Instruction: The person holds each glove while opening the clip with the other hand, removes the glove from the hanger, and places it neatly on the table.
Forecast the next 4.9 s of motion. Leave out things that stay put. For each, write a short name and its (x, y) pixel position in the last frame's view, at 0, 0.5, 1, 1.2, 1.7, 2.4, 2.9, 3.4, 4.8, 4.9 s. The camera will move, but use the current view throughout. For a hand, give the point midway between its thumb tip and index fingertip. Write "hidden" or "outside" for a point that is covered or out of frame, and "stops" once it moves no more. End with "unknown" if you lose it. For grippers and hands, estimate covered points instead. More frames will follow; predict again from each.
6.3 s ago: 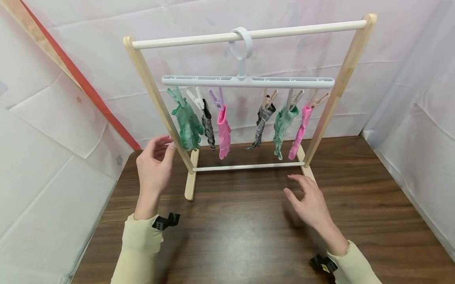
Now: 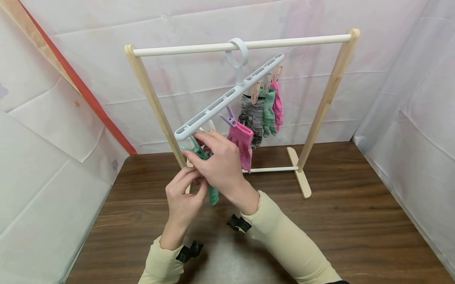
green glove: (212, 191) (197, 188) (195, 196) (193, 196) (191, 197) (187, 206) (184, 214) (184, 216) (185, 221) (185, 221)
left hand: (199, 176) (190, 174) (187, 179) (185, 179) (181, 182) (178, 187) (177, 191) (173, 192) (167, 190) (166, 189)

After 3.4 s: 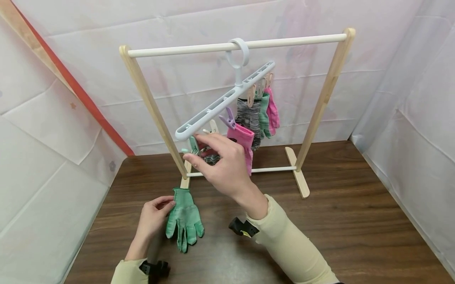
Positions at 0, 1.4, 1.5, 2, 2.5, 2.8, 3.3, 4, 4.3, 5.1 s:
gray striped glove: (211, 159) (211, 159) (211, 159) (211, 159) (211, 159) (211, 159) (211, 159) (212, 152) (212, 151) (210, 148)
left hand: (168, 201) (161, 199) (161, 198) (166, 192) (177, 191) (188, 187) (202, 176) (214, 155) stops
right hand: (182, 148) (184, 148) (185, 147) (193, 148) (227, 154) (241, 156) (253, 165) (263, 166) (265, 166) (271, 162)

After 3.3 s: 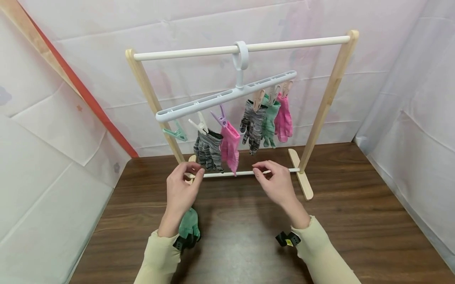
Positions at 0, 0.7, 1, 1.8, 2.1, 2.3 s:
left hand: (195, 169) (207, 151) (209, 150) (206, 148) (208, 150) (207, 152)
right hand: (247, 169) (260, 173) (262, 173) (270, 170) stops

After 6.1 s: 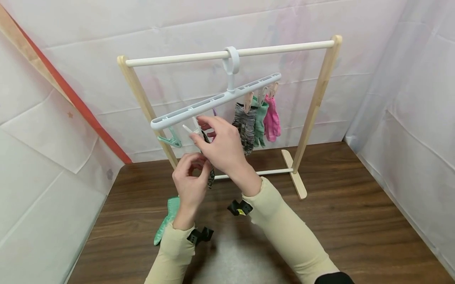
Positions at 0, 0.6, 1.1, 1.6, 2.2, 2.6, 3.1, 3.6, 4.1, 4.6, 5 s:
gray striped glove: (210, 164) (214, 176) (207, 174) (205, 169) (198, 177) (194, 179) (186, 180) (184, 185) (181, 193) (184, 199) (190, 203)
left hand: (201, 158) (205, 160) (196, 156) (193, 157) (185, 166) (180, 169) (173, 173) (170, 179) (168, 186) (170, 191) (175, 194)
right hand: (186, 127) (184, 126) (186, 125) (185, 123) (180, 127) (181, 126) (181, 126) (181, 127) (176, 130) stops

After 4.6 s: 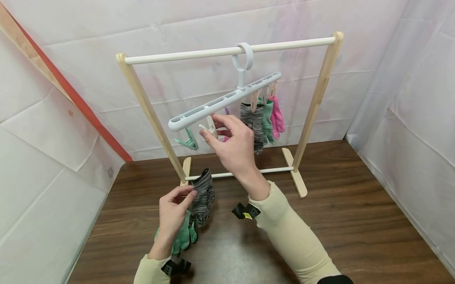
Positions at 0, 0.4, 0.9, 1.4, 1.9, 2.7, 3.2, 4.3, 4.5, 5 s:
gray striped glove: (203, 197) (210, 203) (212, 212) (210, 216) (209, 218) (207, 218) (208, 220) (221, 225) stops
left hand: (189, 191) (192, 194) (195, 199) (194, 199) (193, 199) (190, 202) (188, 201) (194, 200) (195, 201) (200, 199)
right hand: (198, 124) (200, 123) (199, 123) (200, 124) (200, 124) (201, 125) (203, 127) (215, 140) (218, 145) (227, 160)

